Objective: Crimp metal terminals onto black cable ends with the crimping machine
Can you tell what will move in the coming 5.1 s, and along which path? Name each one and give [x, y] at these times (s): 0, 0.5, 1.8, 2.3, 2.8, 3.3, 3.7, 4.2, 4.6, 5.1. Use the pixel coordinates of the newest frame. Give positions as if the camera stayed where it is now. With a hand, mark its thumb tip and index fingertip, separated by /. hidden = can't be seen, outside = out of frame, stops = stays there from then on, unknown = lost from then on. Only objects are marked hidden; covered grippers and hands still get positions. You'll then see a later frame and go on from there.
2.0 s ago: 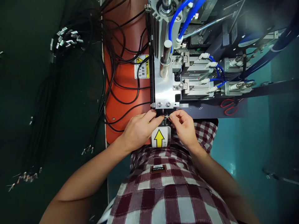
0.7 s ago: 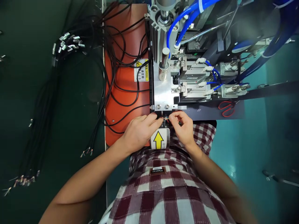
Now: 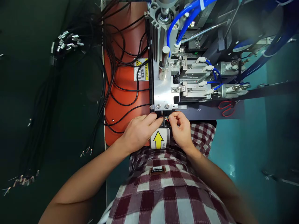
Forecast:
right hand: [170, 116]/[170, 119] [170, 122]/[169, 125] [170, 116]/[170, 119] [169, 115]/[169, 119] [170, 115]/[170, 119] [170, 114]/[170, 118] [170, 117]/[169, 118] [169, 115]/[170, 120] stops

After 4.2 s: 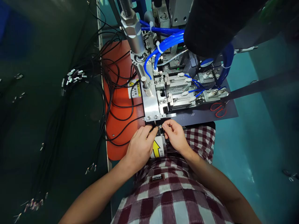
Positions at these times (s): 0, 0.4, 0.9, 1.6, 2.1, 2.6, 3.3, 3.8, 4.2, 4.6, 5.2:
black cable with stripped wire ends: [113, 143] [112, 144] [113, 145] [114, 145] [118, 125] stops
black cable with stripped wire ends: hidden hidden hidden hidden hidden [93, 105] [95, 117] [115, 140] [109, 139] [111, 144] [111, 144]
left hand: [152, 136]/[158, 128] [152, 135]/[158, 127] [152, 135]/[159, 127] [151, 135]/[158, 129] [138, 143]/[137, 130] [115, 123]/[119, 115] [89, 131]/[96, 124] [159, 184]/[160, 175] [149, 160]/[151, 156] [165, 154]/[167, 146] [164, 143]/[169, 143]
right hand: [162, 123]/[164, 128] [164, 122]/[163, 128] [164, 123]/[163, 128] [164, 123]/[164, 128] [168, 120]/[165, 125] [184, 128]/[181, 130] [178, 140]/[178, 144] [166, 168]/[164, 156] [163, 149]/[162, 149] [166, 148]/[164, 146] [177, 137]/[173, 138]

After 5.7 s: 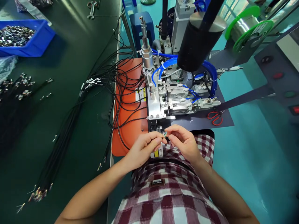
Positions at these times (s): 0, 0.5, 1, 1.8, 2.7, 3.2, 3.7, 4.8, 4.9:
left hand: [163, 138]/[167, 144] [162, 136]/[165, 143] [164, 138]/[164, 136] [166, 139]/[164, 141] [162, 139]/[164, 139] [163, 138]/[164, 140] [162, 137]/[162, 140] [165, 142]/[164, 143] [165, 144]/[164, 144]
right hand: [169, 135]/[165, 131] [167, 136]/[165, 134] [165, 137]/[166, 143] [169, 136]/[166, 136] [169, 140]/[167, 140] [166, 140]/[165, 138] [164, 137]/[166, 140] [166, 138]/[168, 142] [166, 140]/[168, 143]

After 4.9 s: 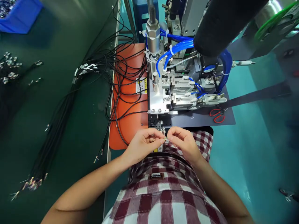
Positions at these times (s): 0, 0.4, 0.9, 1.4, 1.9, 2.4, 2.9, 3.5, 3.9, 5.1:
left hand: [166, 141]/[165, 140] [167, 146]/[165, 147] [167, 138]/[164, 140] [166, 137]/[164, 139] [164, 136]/[163, 136] [165, 135]/[163, 136] [155, 127]/[159, 127] [155, 126]/[159, 123] stops
right hand: [167, 136]/[169, 140] [166, 141]/[168, 142] [166, 136]/[168, 141] [165, 135]/[167, 139] [165, 133]/[167, 139] [166, 134]/[167, 139] [164, 123]/[167, 127] [163, 120]/[165, 124] stops

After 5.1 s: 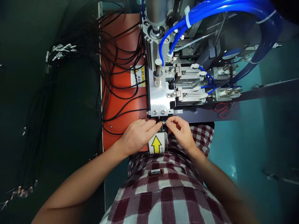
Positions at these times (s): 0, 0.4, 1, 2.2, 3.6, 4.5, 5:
right hand: [167, 121]/[167, 124] [167, 121]/[167, 125] [167, 121]/[168, 125] [167, 120]/[167, 123] [166, 120]/[166, 123] [164, 127]/[164, 130] [168, 122]/[168, 126]

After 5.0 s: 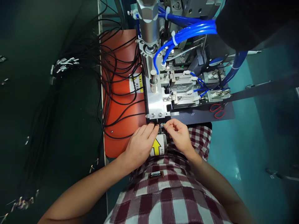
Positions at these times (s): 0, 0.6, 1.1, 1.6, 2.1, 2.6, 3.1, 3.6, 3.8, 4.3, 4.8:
black cable with stripped wire ends: [110, 135] [110, 136] [111, 137] [117, 116] stops
black cable with stripped wire ends: hidden hidden hidden hidden [99, 120] [98, 128] [126, 130] [121, 140] [115, 145] [115, 137] [114, 138]
left hand: [152, 135]/[159, 126] [153, 135]/[160, 126] [153, 133]/[159, 125] [144, 142]/[141, 127] [138, 121]/[142, 108] [100, 132]/[102, 132] [161, 166]/[170, 156] [144, 156]/[145, 154] [155, 159]/[162, 152] [168, 147]/[168, 151] [164, 144]/[167, 143]
right hand: [165, 125]/[166, 128] [164, 120]/[165, 126] [164, 121]/[165, 126] [164, 121]/[164, 125] [177, 124]/[172, 128] [185, 131]/[183, 135] [173, 156]/[172, 151] [167, 149]/[169, 146] [163, 156]/[163, 146] [175, 142]/[174, 140] [167, 141]/[169, 144]

